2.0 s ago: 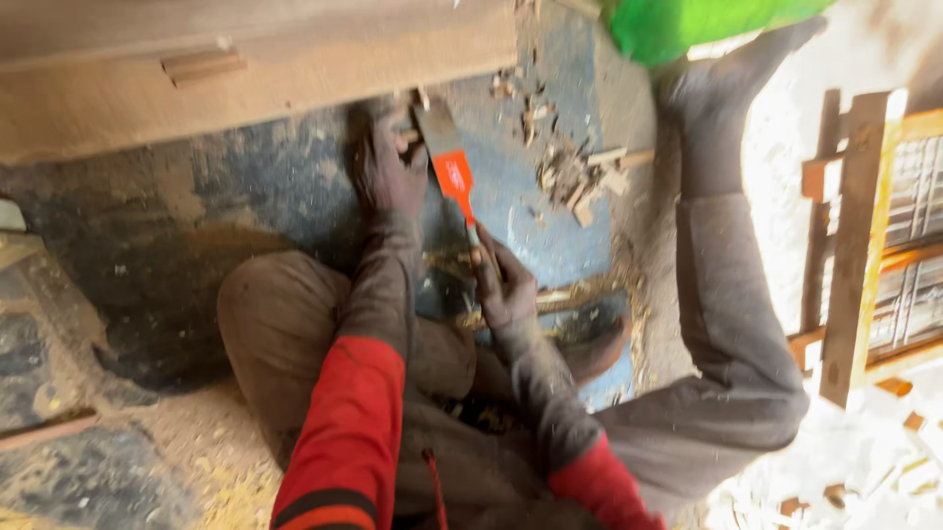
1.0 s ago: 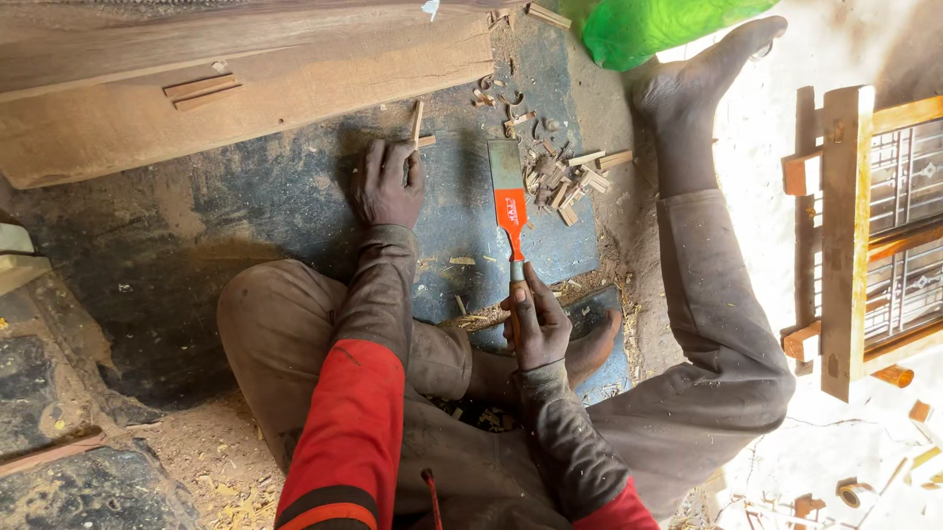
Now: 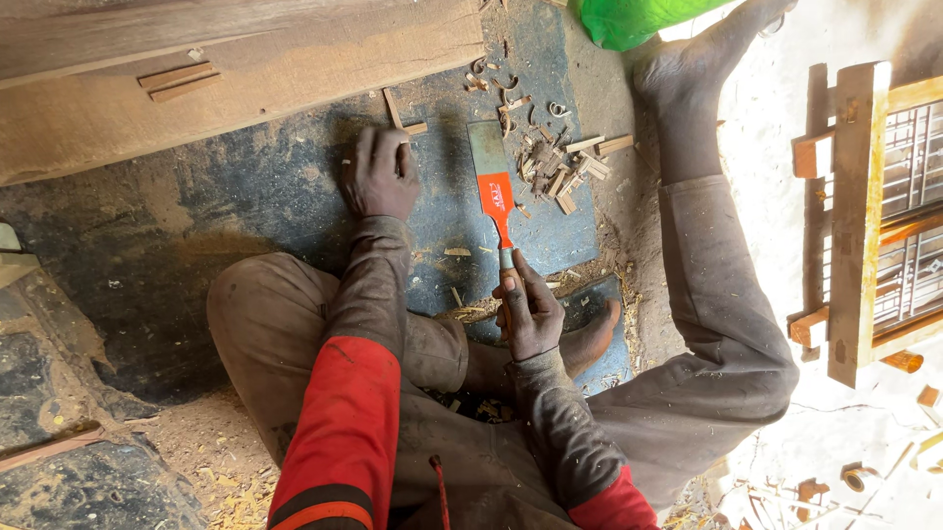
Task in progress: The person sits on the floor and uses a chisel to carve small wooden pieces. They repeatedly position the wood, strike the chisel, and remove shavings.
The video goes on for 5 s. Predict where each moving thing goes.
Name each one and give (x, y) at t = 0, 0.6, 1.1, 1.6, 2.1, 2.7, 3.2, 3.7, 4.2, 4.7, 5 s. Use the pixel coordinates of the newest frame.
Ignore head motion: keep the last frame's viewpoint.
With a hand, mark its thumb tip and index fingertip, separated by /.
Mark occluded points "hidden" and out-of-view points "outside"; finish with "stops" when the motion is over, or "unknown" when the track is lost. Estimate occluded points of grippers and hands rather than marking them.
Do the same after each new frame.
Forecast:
wide chisel with orange blade: (500, 213) (481, 214) (480, 214) (463, 220) (448, 217) (451, 216) (450, 206) (450, 208) (465, 218) (453, 205) (448, 192)
short brown wooden strip: (408, 131) (405, 131) (403, 132) (407, 130) (403, 130) (400, 134) (388, 128) (391, 136) (395, 144) (394, 136) (389, 122)
left hand: (401, 144)/(399, 145) (405, 150)/(395, 128) (403, 147)/(377, 114) (410, 150)/(398, 113) (403, 151)/(379, 101) (403, 152)/(373, 103) (410, 142)/(376, 104) (405, 130)/(369, 85) (405, 149)/(362, 102) (409, 158)/(376, 120) (411, 142)/(369, 113)
right hand: (508, 280)/(517, 253) (497, 280)/(504, 253) (497, 279)/(504, 251) (485, 285)/(490, 256) (474, 280)/(479, 253) (478, 275)/(481, 249) (481, 278)/(481, 252) (476, 258)/(480, 231) (490, 271)/(490, 241) (483, 275)/(483, 253) (477, 266)/(477, 239)

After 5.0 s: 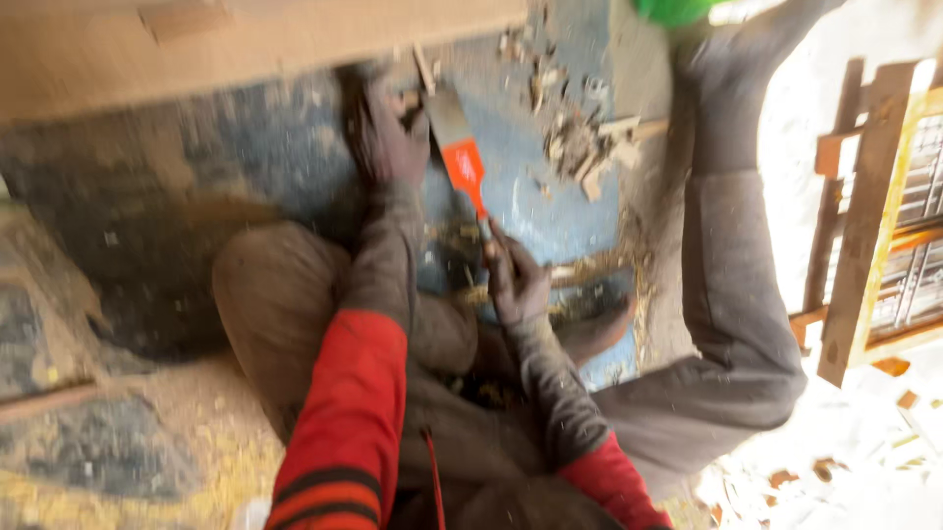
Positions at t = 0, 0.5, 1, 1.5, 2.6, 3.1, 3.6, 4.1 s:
wide chisel with orange blade: (470, 181) (466, 184) (466, 158) (473, 210) (463, 163) (526, 227) (527, 218) (520, 216)
thin pale wooden strip: (424, 72) (426, 93) (427, 65) (427, 109) (428, 90) (423, 94) (425, 88) (428, 85)
short brown wooden strip: (411, 100) (414, 121) (417, 101) (415, 134) (419, 123) (438, 117) stops
left hand: (432, 123)/(392, 89) (429, 117)/(397, 79) (430, 131)/(395, 91) (426, 130)/(400, 94) (434, 136)/(406, 96) (429, 126)/(417, 119) (421, 130)/(423, 127) (435, 121)/(427, 112)
right hand: (496, 261)/(497, 232) (495, 238)/(494, 212) (485, 238)/(490, 211) (494, 259)/(499, 235) (481, 230)/(482, 209) (541, 293)/(541, 267) (539, 285)/(541, 259) (532, 280)/(536, 255)

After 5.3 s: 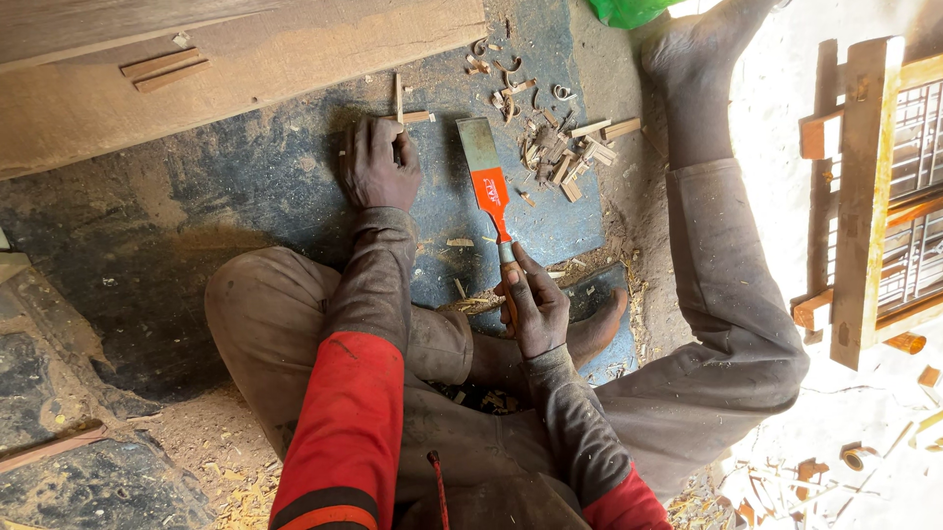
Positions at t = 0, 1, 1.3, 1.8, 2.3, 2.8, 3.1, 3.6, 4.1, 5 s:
wide chisel with orange blade: (495, 209) (493, 209) (492, 209) (492, 211) (469, 206) (463, 204) (457, 204) (442, 187) (448, 206) (500, 232)
short brown wooden strip: (413, 118) (414, 117) (409, 113) (408, 116) (412, 113) (412, 114) (402, 117) (391, 119) (391, 129) (415, 125)
left hand: (399, 137)/(395, 138) (406, 124)/(403, 119) (407, 127)/(404, 122) (410, 130)/(405, 117) (411, 134)/(402, 103) (412, 137)/(399, 102) (406, 139)/(377, 91) (402, 139)/(368, 92) (403, 128)/(374, 98) (394, 126)/(383, 121)
right hand: (512, 272)/(518, 247) (511, 273)/(516, 248) (510, 273)/(515, 248) (510, 274)/(515, 248) (496, 273)/(498, 245) (487, 268)/(492, 239) (483, 265)/(487, 237) (466, 253)/(472, 227) (463, 251)/(462, 222) (524, 305)/(520, 278)

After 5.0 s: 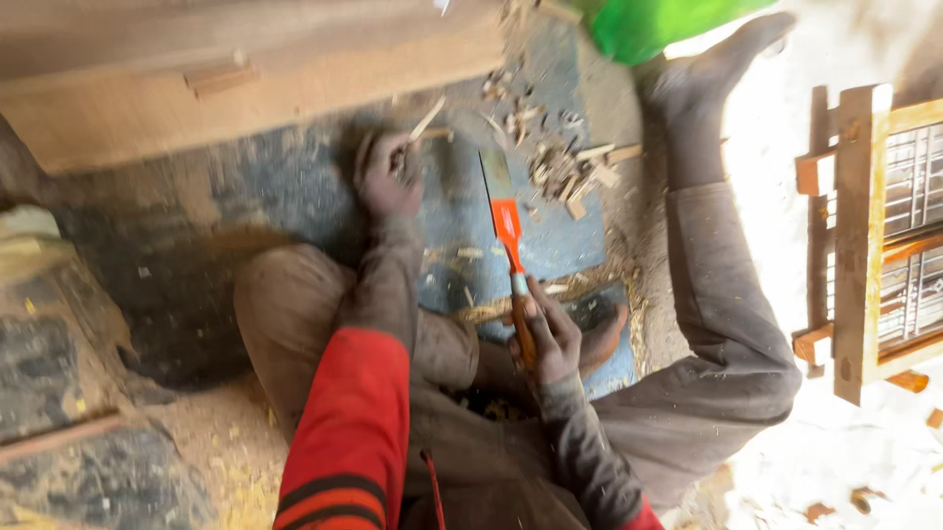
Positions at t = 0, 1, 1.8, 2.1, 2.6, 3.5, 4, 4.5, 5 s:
wide chisel with orange blade: (510, 238) (565, 274) (599, 267) (594, 267) (596, 262) (609, 259) (624, 262) (636, 260) (617, 261)
thin pale wooden strip: (424, 124) (284, 132) (249, 106) stops
short brown wooden strip: (433, 134) (433, 134) (402, 112) (477, 134) (419, 133) (416, 138) (427, 135) stops
flat tan wooden strip: (594, 152) (594, 152) (594, 152) (594, 152) (594, 152) (594, 152) (594, 152) (596, 134) (445, 143)
left hand: (413, 142)/(403, 137) (296, 153)/(289, 148) (400, 130)/(390, 135) (467, 138)/(456, 143) (399, 144)/(393, 135) (398, 147)/(395, 137) (501, 154)/(500, 151) (567, 150)/(563, 146) (428, 171)/(421, 162)
right hand: (533, 308)/(530, 283) (581, 337)/(576, 308) (606, 331)/(604, 306) (602, 330)/(601, 304) (603, 326)/(601, 299) (611, 323)/(610, 297) (622, 327)/(622, 302) (632, 324)/(629, 299) (616, 324)/(614, 299)

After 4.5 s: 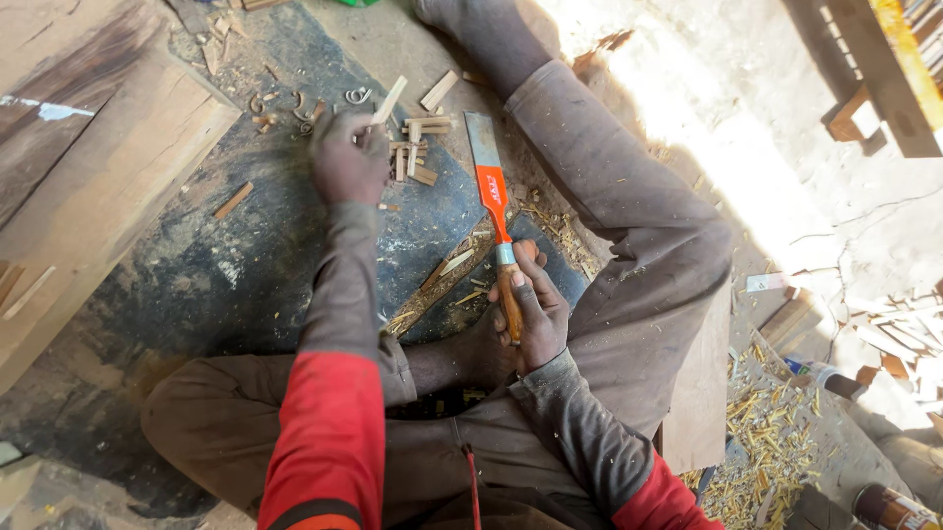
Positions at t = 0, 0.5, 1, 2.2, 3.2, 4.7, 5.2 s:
wide chisel with orange blade: (497, 208) (475, 221) (468, 228) (351, 259) (304, 248) (333, 245) (311, 246)
short brown wooden strip: (233, 200) (233, 200) (233, 200) (241, 202) (236, 205) (238, 214) (248, 214)
flat tan wooden strip: (389, 102) (235, 213) (218, 214) (221, 192) (220, 180) (225, 190) (236, 192)
left hand: (380, 132)/(374, 131) (254, 239)/(242, 235) (235, 229)/(228, 227) (262, 207)/(248, 222) (270, 214)/(257, 223) (266, 209)/(256, 222) (288, 225)/(281, 240)
right hand: (520, 278)/(517, 248) (503, 287)/(499, 257) (497, 291)/(494, 260) (393, 321)/(397, 279) (354, 308)/(356, 275) (376, 295)/(380, 267) (367, 296)/(364, 281)

